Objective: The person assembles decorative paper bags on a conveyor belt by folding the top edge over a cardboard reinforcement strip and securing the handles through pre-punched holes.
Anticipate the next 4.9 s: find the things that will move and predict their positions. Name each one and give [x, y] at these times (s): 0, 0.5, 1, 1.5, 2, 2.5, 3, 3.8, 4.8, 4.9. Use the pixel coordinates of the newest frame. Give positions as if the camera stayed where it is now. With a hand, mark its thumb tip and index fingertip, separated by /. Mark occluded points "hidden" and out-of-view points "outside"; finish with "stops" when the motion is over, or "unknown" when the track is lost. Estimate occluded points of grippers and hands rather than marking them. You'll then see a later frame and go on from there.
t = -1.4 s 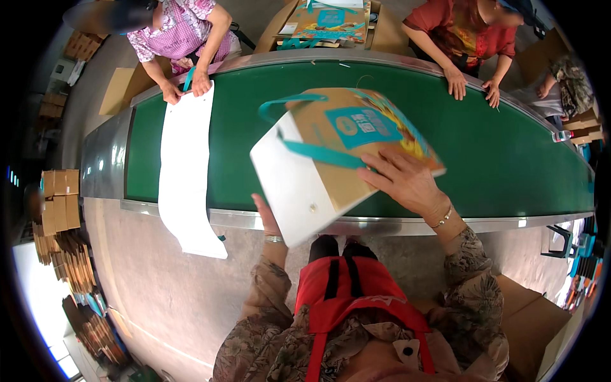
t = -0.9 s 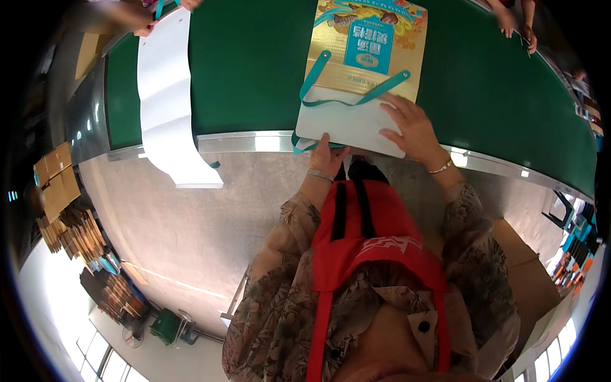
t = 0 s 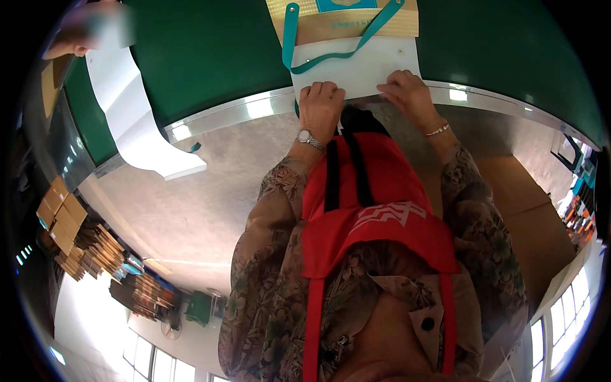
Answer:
gold paper bag with teal handles: [348, 24] [350, 24] [357, 25] [362, 30] [359, 25] [355, 25] [355, 21] [359, 22] [370, 24] [371, 24]
left hand: [342, 104]/[343, 93] [335, 96]/[333, 93] [312, 90]/[305, 88] [312, 93]/[302, 90] [312, 88]/[301, 89] [342, 87]/[327, 91] [341, 88]/[331, 89] [338, 95]/[338, 90] [313, 60]/[320, 44] [313, 56]/[319, 42]
right hand: [387, 95]/[383, 89] [382, 85]/[386, 82] [387, 87]/[392, 85] [390, 87]/[401, 82] [349, 86]/[370, 82] [380, 84]/[396, 85] [406, 86]/[414, 82] [395, 96]/[388, 81] [420, 81]/[419, 79] [419, 76]/[418, 75]

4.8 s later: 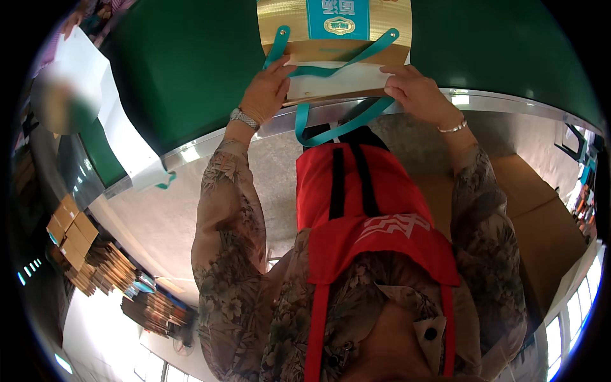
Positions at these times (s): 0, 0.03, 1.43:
gold paper bag with teal handles: [336, 40] [337, 40] [342, 55]
left hand: [288, 83]/[293, 67] [287, 80]/[292, 65] [310, 94]/[290, 100]
right hand: [392, 89]/[391, 87] [391, 85]/[390, 83] [379, 75]/[388, 74]

